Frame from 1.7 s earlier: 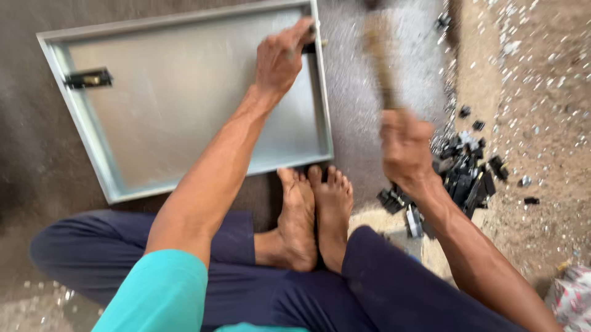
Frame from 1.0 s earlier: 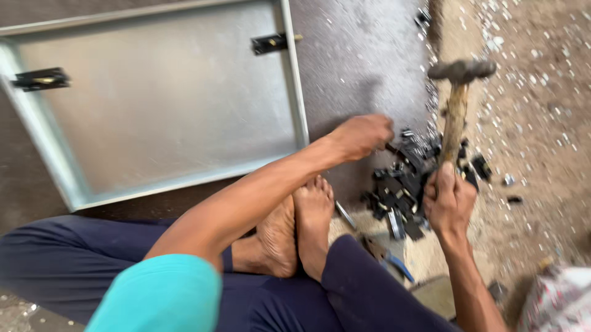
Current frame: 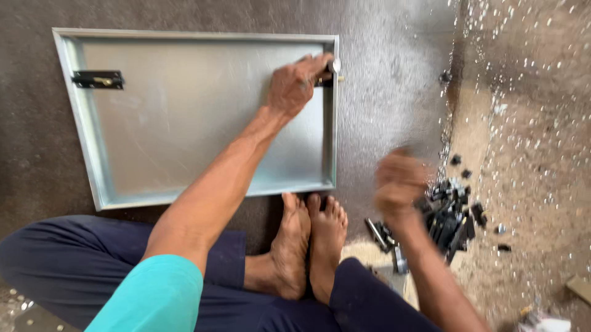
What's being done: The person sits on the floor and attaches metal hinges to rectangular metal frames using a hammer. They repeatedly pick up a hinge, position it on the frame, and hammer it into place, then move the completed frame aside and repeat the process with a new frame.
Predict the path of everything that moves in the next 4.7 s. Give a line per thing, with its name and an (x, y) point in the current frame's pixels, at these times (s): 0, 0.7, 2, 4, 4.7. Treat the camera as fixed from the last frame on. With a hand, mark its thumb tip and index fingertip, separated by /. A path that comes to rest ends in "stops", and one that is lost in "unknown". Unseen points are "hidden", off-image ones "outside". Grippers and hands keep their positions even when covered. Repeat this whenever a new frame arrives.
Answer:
wooden-handled hammer: (403, 161) (380, 171) (390, 214) (383, 179) (400, 180)
rectangular metal tray frame: (203, 118) (203, 118) (205, 129) (145, 76) (220, 101)
short thick steel punch: (332, 66) (325, 79) (355, 194) hidden hidden
left hand: (324, 68)/(335, 58) (329, 89)/(333, 74) (272, 208)/(257, 202) (266, 83)/(248, 95) (279, 155)/(267, 146)
right hand: (386, 162)/(382, 173) (388, 207)/(391, 216) (433, 157)/(437, 162) (380, 202)/(397, 191) (410, 205)/(418, 201)

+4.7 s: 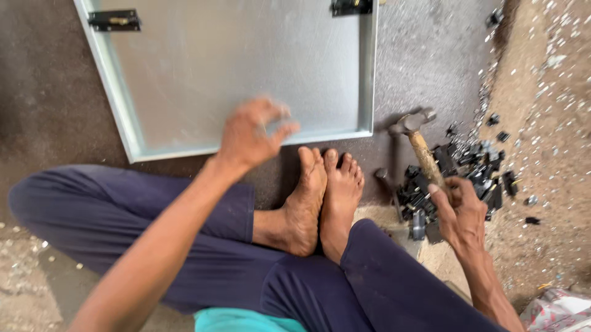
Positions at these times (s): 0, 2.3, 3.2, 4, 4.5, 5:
wooden-handled hammer: (426, 159) (412, 91) (482, 94) (397, 137) (434, 105) (434, 105)
rectangular metal tray frame: (235, 60) (253, 57) (253, 57) (253, 57) (253, 57) (48, 6)
left hand: (296, 122)/(284, 111) (347, 32)/outside (349, 28)/outside (341, 17)/outside (340, 49)/(317, 64) (30, 57)/(36, 33)
right hand: (436, 185)/(445, 181) (413, 140)/(403, 162) (470, 130)/(459, 131) (405, 170)/(401, 183) (343, 132)/(354, 114) (250, 132)/(237, 111)

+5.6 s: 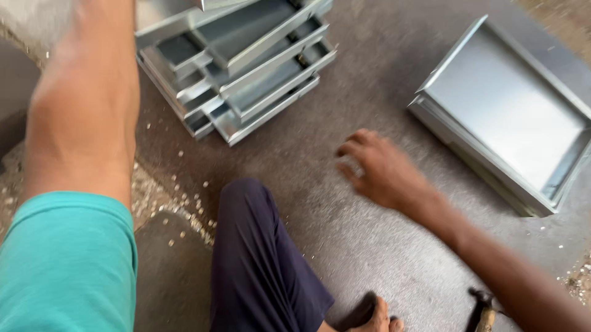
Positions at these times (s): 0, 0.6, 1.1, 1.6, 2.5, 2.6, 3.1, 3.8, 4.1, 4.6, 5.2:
rectangular metal tray frame: (189, 5) (225, 33) (288, 34) hidden hidden hidden hidden hidden hidden hidden hidden
rectangular metal tray frame: (508, 111) (508, 111) (537, 126) (427, 212) (428, 260) stops
left hand: (227, 22)/(215, 18) (213, 43)/(205, 32) (332, 54)/(332, 42) (424, 274)/(427, 264) outside outside outside outside outside outside/(404, 326) (410, 289)/(424, 270)
right hand: (341, 171)/(342, 159) (419, 167)/(425, 164) (513, 162)/(522, 152) (401, 278)/(400, 258) outside outside outside outside outside outside outside

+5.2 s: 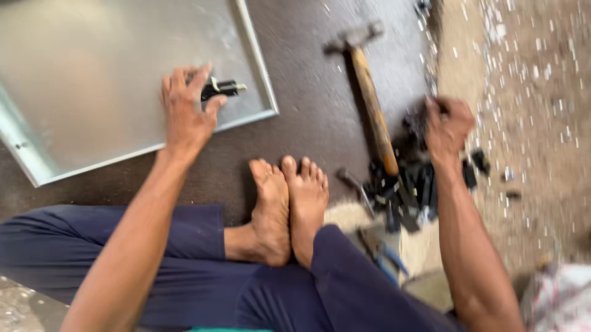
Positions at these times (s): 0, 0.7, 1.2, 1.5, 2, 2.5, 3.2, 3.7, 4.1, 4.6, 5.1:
wooden-handled hammer: (371, 100) (371, 100) (371, 100) (371, 100) (371, 100) (356, 88) (326, 120) (318, 117) (427, 123) (429, 135) (424, 105)
black latch hinge with brass pin: (222, 89) (240, 87) (257, 83) (249, 80) (251, 82) (250, 73) (257, 94) (262, 101) (267, 88) stops
long thin steel punch: (356, 191) (356, 191) (356, 191) (356, 191) (356, 191) (356, 191) (356, 191) (356, 191) (358, 219) (267, 60) (280, 68)
left hand: (222, 103)/(212, 71) (241, 89)/(241, 88) (257, 92)/(254, 85) (257, 92)/(254, 84) (259, 93)/(256, 82) (261, 85)/(258, 75) (277, 95)/(269, 92) (271, 101)/(269, 97) (357, 208)/(358, 206) (291, 81)/(289, 61) (284, 73)/(286, 61)
right hand: (430, 100)/(435, 98) (443, 101)/(447, 105) (302, 82)/(303, 77) (290, 74)/(287, 71) (276, 99)/(290, 99) (332, 104)/(356, 85) (336, 160)/(337, 170) (335, 152)/(336, 170) (417, 171)/(403, 191) (425, 178)/(413, 199) (404, 170)/(384, 185)

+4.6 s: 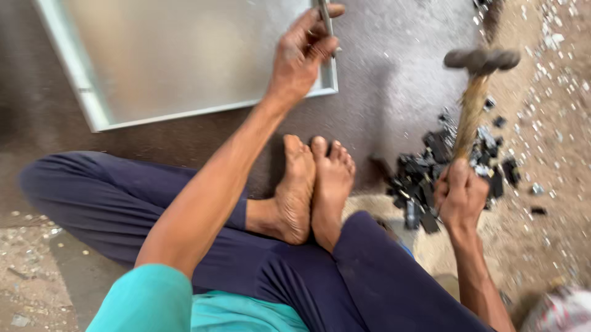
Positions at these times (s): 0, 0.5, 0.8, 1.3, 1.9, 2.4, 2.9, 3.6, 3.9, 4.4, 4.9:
wooden-handled hammer: (469, 120) (485, 85) (375, 92) (423, 105) (432, 129) (398, 116) (560, 157) (373, 109) (379, 167) (400, 168) (400, 168)
rectangular metal tray frame: (189, 32) (189, 32) (189, 32) (189, 32) (189, 32) (189, 32) (189, 32) (189, 32) (189, 32) (189, 32) (185, 10)
black latch hinge with brass pin: (321, 51) (321, 51) (321, 51) (321, 51) (321, 51) (321, 51) (321, 51) (321, 51) (321, 51) (321, 51) (323, 26)
long thin steel punch: (325, 18) (327, 32) (328, 43) (326, 24) (413, 138) stops
short thick steel punch: (380, 170) (380, 170) (380, 170) (380, 170) (367, 51) (324, 22) (331, 33) (318, 21) (381, 136) stops
left hand: (339, 47)/(339, 24) (326, 39)/(330, 25) (323, 38)/(331, 32) (324, 45)/(324, 43) (355, 68)/(347, 40) (317, 29)/(324, 14) (320, 37)/(329, 24) (317, 35)/(326, 22) (305, 69)/(300, 52) (324, 113)/(312, 54) (291, 87)/(269, 81)
right hand: (461, 163)/(443, 183) (456, 151)/(427, 166) (392, 132)/(390, 160) (424, 146)/(412, 170) (433, 172)/(417, 190) (405, 159)/(393, 181) (481, 163)/(452, 154) (382, 153)/(383, 158) (403, 188)/(407, 188) (458, 104)/(459, 105) (319, 96)/(321, 83)

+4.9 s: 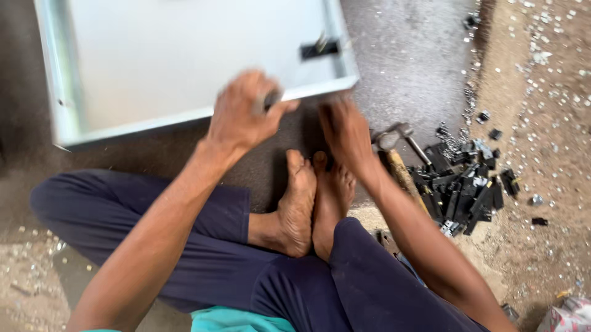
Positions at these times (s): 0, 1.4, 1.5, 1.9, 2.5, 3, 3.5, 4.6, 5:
wooden-handled hammer: (404, 177) (355, 118) (364, 119) (373, 116) (388, 125) (379, 124) (349, 133) (446, 196) (446, 196)
rectangular metal tray frame: (194, 41) (198, 64) (198, 64) (198, 64) (198, 64) (198, 64) (198, 64) outside (139, 61)
black latch hinge with brass pin: (319, 49) (328, 63) stops
left hand: (294, 106)/(273, 101) (311, 114)/(306, 106) (310, 110)/(305, 104) (311, 115)/(306, 107) (321, 45)/(313, 41) (320, 56)/(311, 46) (311, 45)/(311, 43) outside (276, 139)/(261, 127)
right hand: (323, 113)/(325, 101) (366, 157)/(365, 171) (368, 158)/(365, 174) (373, 162)/(371, 179) (376, 167)/(369, 176) (386, 158)/(377, 168) (364, 162)/(359, 172) (403, 66)/(425, 49) (329, 133)/(324, 115)

